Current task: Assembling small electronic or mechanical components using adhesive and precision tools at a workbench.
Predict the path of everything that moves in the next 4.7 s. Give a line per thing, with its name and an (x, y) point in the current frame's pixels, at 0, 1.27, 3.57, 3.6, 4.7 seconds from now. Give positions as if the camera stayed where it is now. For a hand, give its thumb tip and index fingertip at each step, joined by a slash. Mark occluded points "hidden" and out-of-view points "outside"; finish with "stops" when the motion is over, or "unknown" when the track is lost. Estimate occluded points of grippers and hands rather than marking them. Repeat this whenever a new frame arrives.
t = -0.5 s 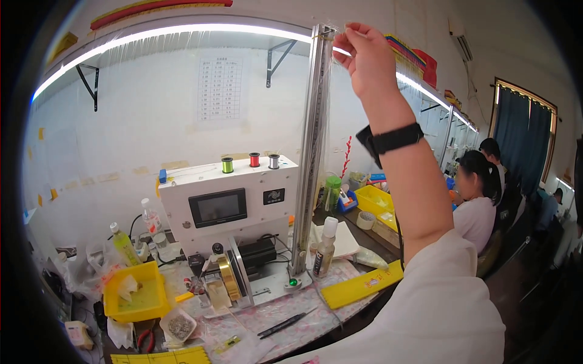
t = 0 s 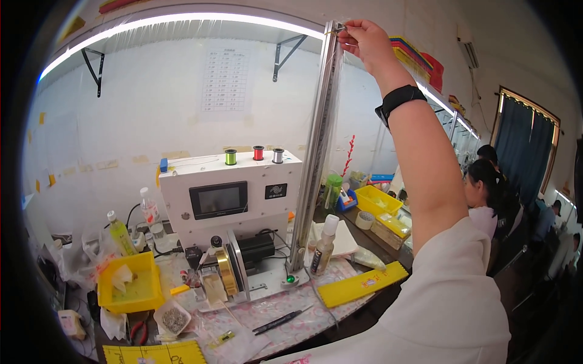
thin clear fishing line: (340, 38) (306, 262) (300, 256) (300, 256) (294, 255)
left hand: outside outside (229, 343)/(230, 347) (229, 343)/(230, 347) (217, 340)/(217, 345)
right hand: (350, 27)/(344, 25) (330, 229)/(323, 231) (306, 254)/(304, 256) (305, 253)/(304, 256) (297, 256)/(297, 256)

